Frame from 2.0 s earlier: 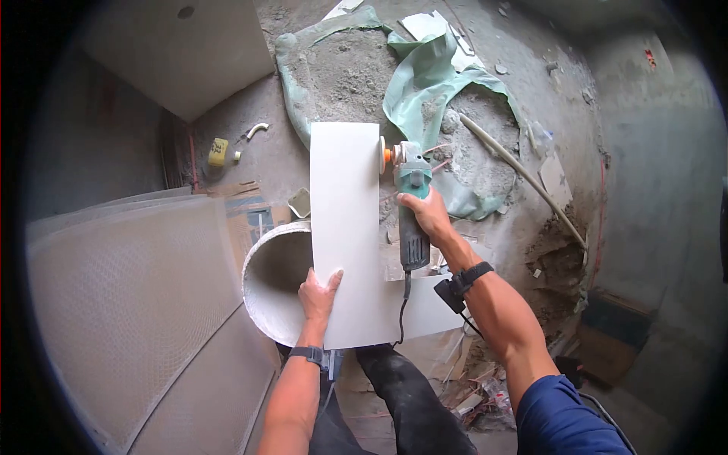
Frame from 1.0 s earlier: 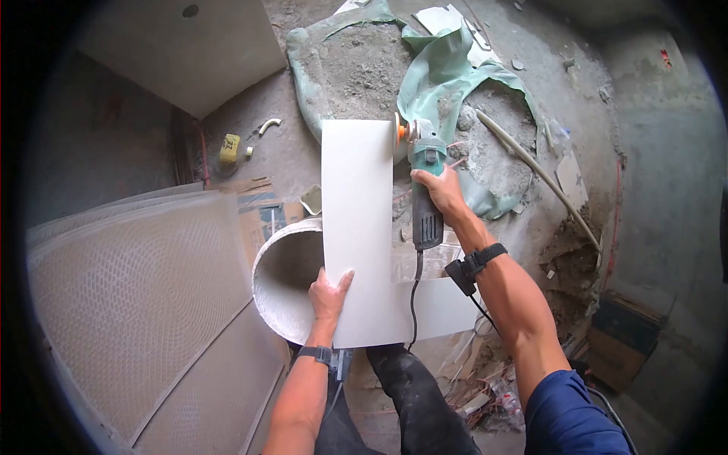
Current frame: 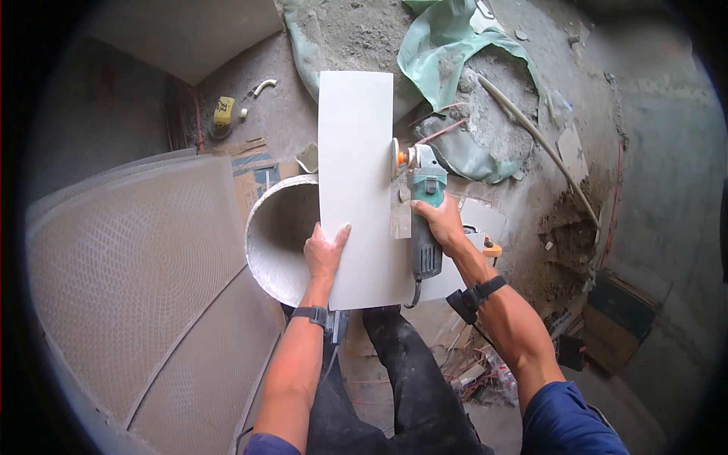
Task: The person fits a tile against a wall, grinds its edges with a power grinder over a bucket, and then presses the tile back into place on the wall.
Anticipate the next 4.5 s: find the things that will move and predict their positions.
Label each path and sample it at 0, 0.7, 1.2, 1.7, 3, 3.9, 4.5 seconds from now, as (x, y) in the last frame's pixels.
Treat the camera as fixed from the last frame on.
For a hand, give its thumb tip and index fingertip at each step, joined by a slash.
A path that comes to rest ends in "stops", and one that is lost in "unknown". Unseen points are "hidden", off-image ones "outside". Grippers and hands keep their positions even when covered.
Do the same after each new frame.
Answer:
teal angle grinder with orange pad: (427, 207) (424, 246) (427, 201) (426, 197) (427, 239) (424, 204) (505, 297)
right hand: (414, 206)/(419, 201) (413, 247)/(419, 236) (415, 197)/(420, 193) (415, 195)/(419, 189) (415, 236)/(421, 227) (414, 201)/(418, 195) (498, 303)/(501, 286)

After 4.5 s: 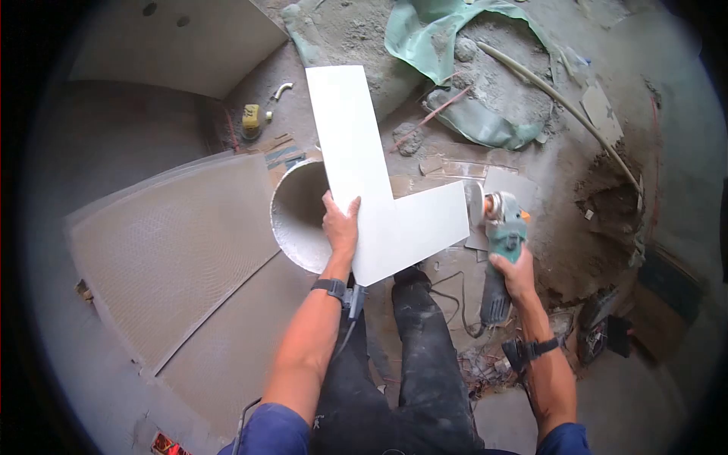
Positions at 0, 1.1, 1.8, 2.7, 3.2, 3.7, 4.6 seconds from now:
white L-shaped tile: (366, 191) (312, 212) (317, 217) (270, 262) (209, 298) (208, 288) (208, 286)
teal angle grinder with orange pad: (503, 254) (531, 301) (526, 307) (476, 301) (329, 266) (308, 270) (290, 239)
left hand: (357, 198)/(333, 194) (285, 212)/(287, 215) (387, 231)/(378, 215) (262, 278)/(281, 295) (194, 345)/(229, 335) (220, 358)/(217, 323) (223, 360)/(217, 335)
right hand: (493, 258)/(501, 242) (528, 306)/(531, 290) (524, 310)/(526, 297) (466, 308)/(476, 288) (313, 281)/(339, 256) (296, 282)/(320, 264) (280, 253)/(304, 233)

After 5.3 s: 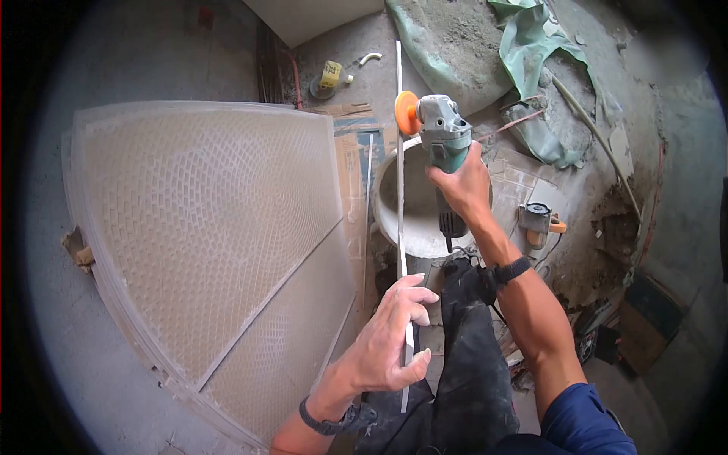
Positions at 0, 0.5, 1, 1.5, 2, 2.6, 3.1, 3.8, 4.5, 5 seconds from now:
white L-shaped tile: (402, 245) (402, 241) (407, 251) (413, 258) (413, 258) (413, 258) (412, 257) (391, 229) (382, 226) (384, 227)
teal angle grinder with orange pad: (447, 152) (449, 107) (448, 170) (450, 237) (447, 180) (446, 238) (450, 210) (462, 110) (459, 94) (456, 79)
left hand: (429, 355)/(423, 323) (429, 355)/(423, 324) (430, 356)/(425, 321) (431, 356)/(428, 322) (437, 354)/(434, 319) (433, 356)/(433, 321) (440, 355)/(435, 321) (479, 343)/(471, 311) stops
right hand: (433, 169)/(465, 153) (435, 121)/(466, 109) (435, 186)/(465, 167) (439, 250)/(465, 230) (435, 198)/(465, 179) (432, 252)/(460, 233) (435, 224)/(465, 205) (458, 135)/(483, 100) (456, 118)/(479, 89) (454, 104)/(477, 75)

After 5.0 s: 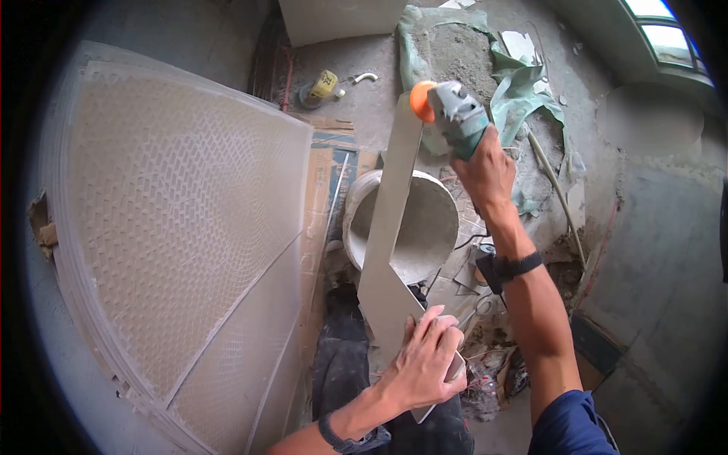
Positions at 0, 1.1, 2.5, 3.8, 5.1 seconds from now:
white L-shaped tile: (379, 259) (387, 265) (386, 280) (407, 282) (479, 293)
teal angle grinder with orange pad: (465, 133) (446, 238) (456, 198) (430, 242) (492, 318)
right hand: (457, 155)/(485, 134) (446, 257)/(467, 228) (458, 227)/(477, 197) (420, 260)/(445, 249) (497, 320)/(494, 307)

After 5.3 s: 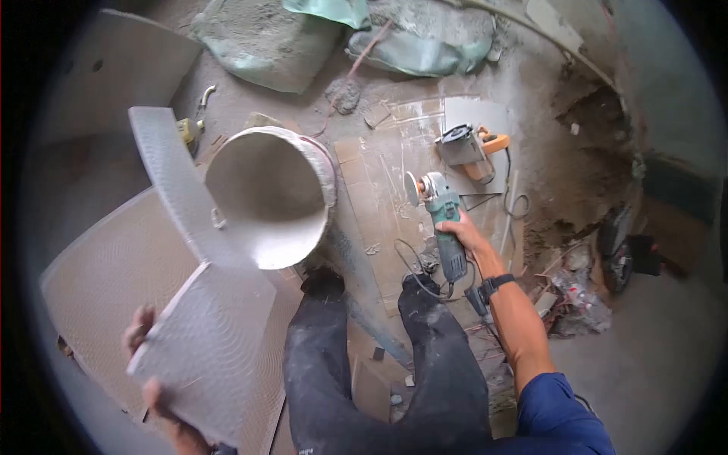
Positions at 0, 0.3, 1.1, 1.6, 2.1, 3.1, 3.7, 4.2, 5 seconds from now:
white L-shaped tile: (222, 267) (197, 255) (264, 234) (210, 338) outside outside outside outside (565, 444)
teal angle grinder with orange pad: (447, 222) (426, 198) (438, 200) (498, 290) (565, 429) hidden hidden hidden hidden
left hand: (157, 386)/(141, 324) (151, 404)/(137, 363) (194, 374)/(170, 304) (175, 372)/(175, 326) unknown
right hand: (439, 225)/(438, 212) (420, 188)/(416, 190) (439, 218)/(447, 198) (499, 400)/(514, 386) outside outside outside outside outside

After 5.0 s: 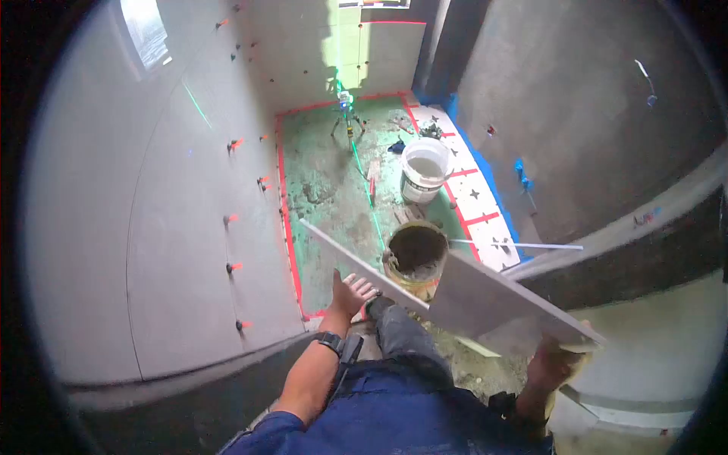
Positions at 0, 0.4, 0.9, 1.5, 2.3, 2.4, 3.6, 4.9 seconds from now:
white L-shaped tile: (438, 313) (407, 160) (358, 62) (391, 28) outside outside outside (401, 2)
left hand: (337, 277)/(359, 280) (291, 166)/(316, 165) (271, 106)/(288, 101) (325, 41)/(337, 45) (344, 24)/(346, 22) (347, 28)/(347, 25) outside/(373, 13) unknown
right hand: (543, 336)/(569, 319) (518, 121)/(529, 117) (422, 11)/(434, 18) (449, 16)/(448, 13) outside outside outside outside

